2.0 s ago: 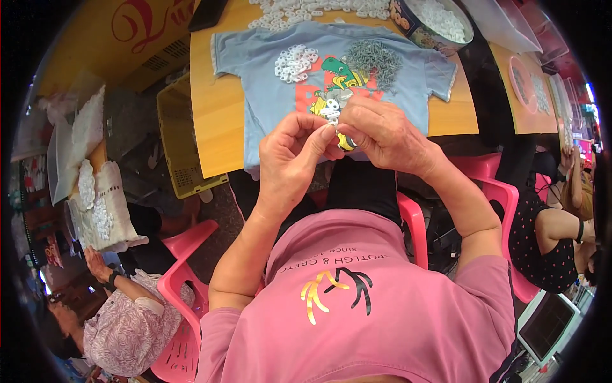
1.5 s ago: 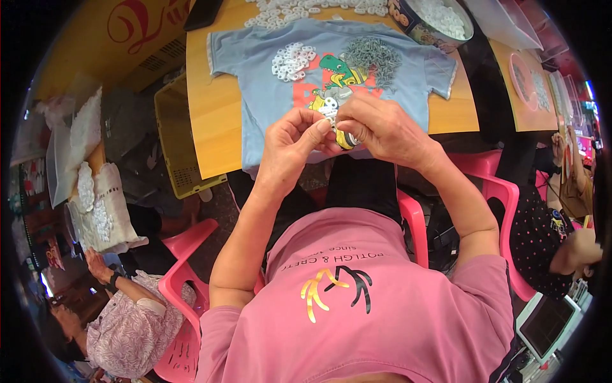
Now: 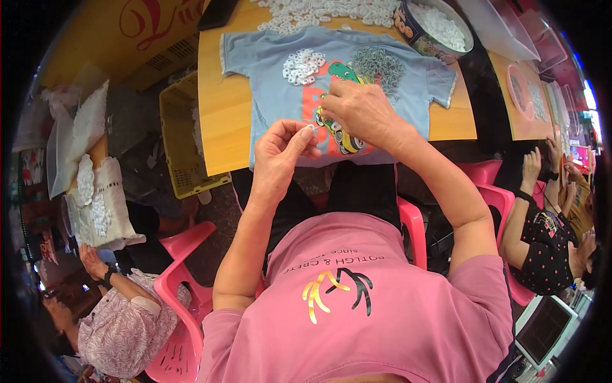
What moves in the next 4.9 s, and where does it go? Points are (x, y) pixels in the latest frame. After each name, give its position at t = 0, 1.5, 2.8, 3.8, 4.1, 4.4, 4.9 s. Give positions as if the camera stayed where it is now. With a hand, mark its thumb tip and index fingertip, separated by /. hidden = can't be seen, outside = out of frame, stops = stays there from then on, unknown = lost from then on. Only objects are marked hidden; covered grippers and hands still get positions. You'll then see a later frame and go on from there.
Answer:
small white plastic clip piece: (312, 127) (330, 115) (329, 112) (289, 153) (175, 128) hidden hidden
round white plastic cap: hidden (341, 111) (332, 109) (288, 153) (175, 128) hidden hidden
left hand: (308, 128)/(310, 130) (326, 118)/(329, 112) (327, 117)/(326, 119) (291, 161)/(309, 150) (190, 126)/(183, 113) (175, 125)/(152, 116) (298, 122)/(289, 101)
right hand: (327, 110)/(332, 104) (350, 118)/(346, 106) (343, 118)/(336, 103) (307, 157)/(300, 111) (346, 119)/(341, 110) (347, 103)/(347, 96) (316, 79)/(319, 76)

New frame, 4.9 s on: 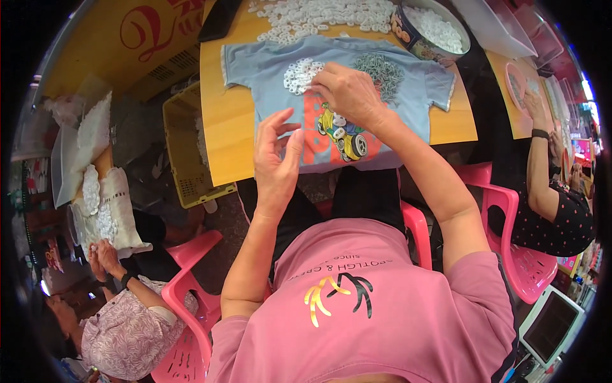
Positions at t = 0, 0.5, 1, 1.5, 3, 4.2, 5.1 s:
small white plastic clip piece: hidden hidden (308, 88) (324, 117) (331, 129) (340, 127) (339, 124)
small metal ring spring: hidden hidden hidden hidden (373, 91) (342, 123) (341, 120)
left hand: (300, 132)/(290, 111) (308, 112)/(312, 106) (305, 111)/(308, 104) (320, 119)/(322, 118) (327, 130)/(328, 130) (334, 127)/(335, 125) (335, 127)/(335, 126)
right hand: (316, 88)/(319, 84) (318, 86)/(320, 81) (313, 89)/(319, 81) (331, 123)/(331, 119) (376, 96)/(376, 89) (350, 115)/(341, 121) (348, 115)/(343, 120)

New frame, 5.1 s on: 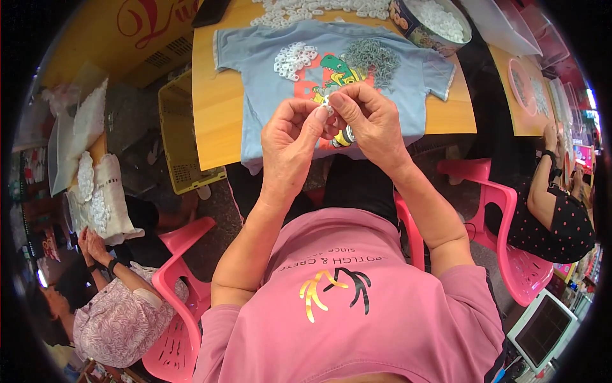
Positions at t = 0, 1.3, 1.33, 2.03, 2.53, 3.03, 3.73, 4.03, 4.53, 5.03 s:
small white plastic clip piece: (327, 107) (322, 111) (323, 112) (328, 130) (326, 147) (311, 135) (312, 115) (314, 110) (316, 108) (324, 111)
small metal ring spring: (330, 103) (325, 112) (326, 113) hidden hidden hidden (316, 117) (319, 113) (322, 112) hidden
round white plastic cap: (329, 117) (329, 117) (329, 117) (329, 117) (329, 117) (328, 113) (326, 106) (329, 104) (333, 112) (332, 106)
left hand: (323, 110)/(323, 109) (318, 113)/(318, 114) (318, 114)/(318, 115) (325, 133)/(323, 132) (322, 151)/(322, 150) (309, 138)/(309, 138) (308, 117)/(309, 118) (312, 114)/(313, 113) (311, 111)/(314, 106) (322, 113)/(322, 113)
right hand: (336, 98)/(332, 104) (336, 111)/(339, 101) (336, 112)/(339, 103) (333, 131)/(338, 129) (330, 153)/(334, 148) (334, 128)/(335, 124) (334, 102)/(321, 98) (340, 104)/(327, 97) (339, 112)/(333, 99) (346, 108)/(338, 94)

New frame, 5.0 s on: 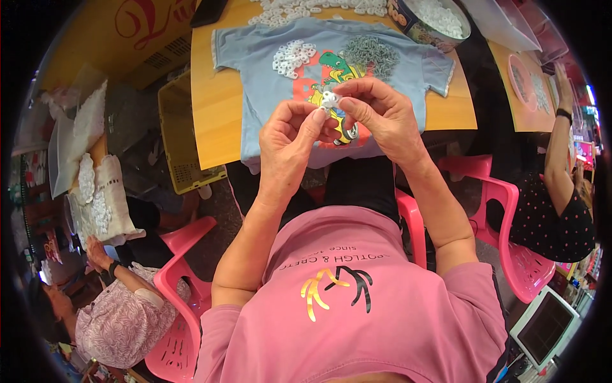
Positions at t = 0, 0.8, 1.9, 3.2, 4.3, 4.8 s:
small white plastic clip piece: (323, 108) (319, 109) (318, 106) (151, 115) hidden hidden
round white plastic cap: (331, 102) (328, 104) (320, 101) (151, 115) hidden hidden
left hand: (321, 110)/(321, 110) (318, 111)/(317, 113) (313, 111)/(312, 107) (155, 112)/(136, 111) (290, 121)/(284, 103) (312, 101)/(310, 88)
right hand: (345, 105)/(336, 91) (341, 105)/(334, 91) (331, 104)/(324, 88) (370, 82)/(366, 72) (295, 73)/(301, 66) (323, 81)/(316, 79)

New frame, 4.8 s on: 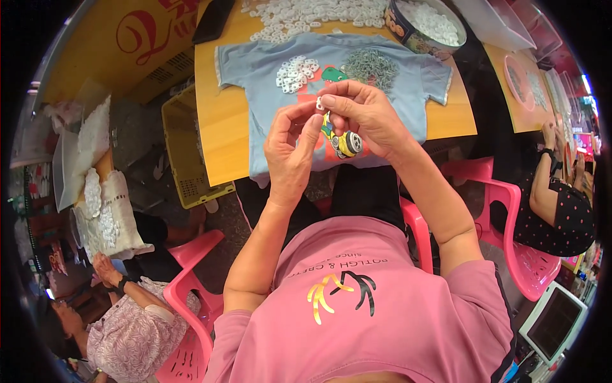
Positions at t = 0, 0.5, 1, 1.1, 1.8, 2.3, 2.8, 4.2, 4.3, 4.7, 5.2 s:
small white plastic clip piece: (320, 103) (329, 110) (343, 134) (345, 137) (326, 132) (328, 132) (332, 121) (331, 121) (331, 121) (331, 121) (320, 115)
small metal ring spring: hidden hidden hidden hidden hidden hidden (364, 89) (371, 93) (373, 93) (378, 92) (382, 93)
left hand: (318, 118)/(315, 105) (332, 126)/(332, 115) (338, 140)/(338, 131) (339, 142)/(339, 132) (320, 135)/(319, 129) (324, 135)/(324, 129) (326, 123)/(326, 120) unknown
right hand: (329, 98)/(321, 96) (341, 111)/(329, 107) (353, 133)/(349, 116) (361, 132)/(358, 120) (373, 99)/(373, 93) (379, 98)/(376, 92) (372, 92)/(366, 86) (378, 96)/(378, 96) (382, 94)/(379, 95) (387, 90)/(378, 87) (389, 93)/(378, 83)

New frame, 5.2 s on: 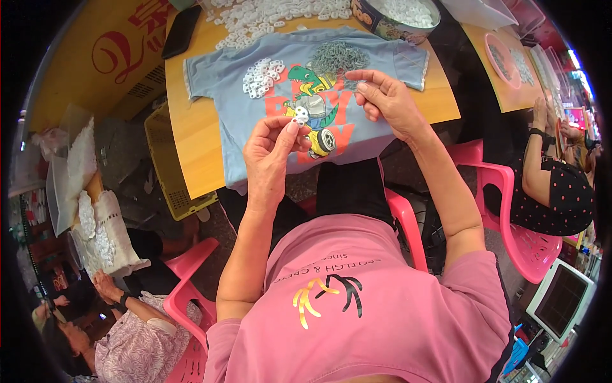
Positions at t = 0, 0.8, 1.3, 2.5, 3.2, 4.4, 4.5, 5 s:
small white plastic clip piece: (287, 117) (272, 112) (272, 112) (272, 112) (272, 112) (298, 114) stops
small metal ring spring: (352, 85) (352, 93) (359, 92) (358, 112) (357, 106) (303, 109) stops
right hand: (359, 85)/(348, 76) (359, 92)/(346, 75) (366, 89)/(360, 68) (365, 116)/(361, 105) (362, 110)/(359, 107) (310, 110)/(306, 110) stops

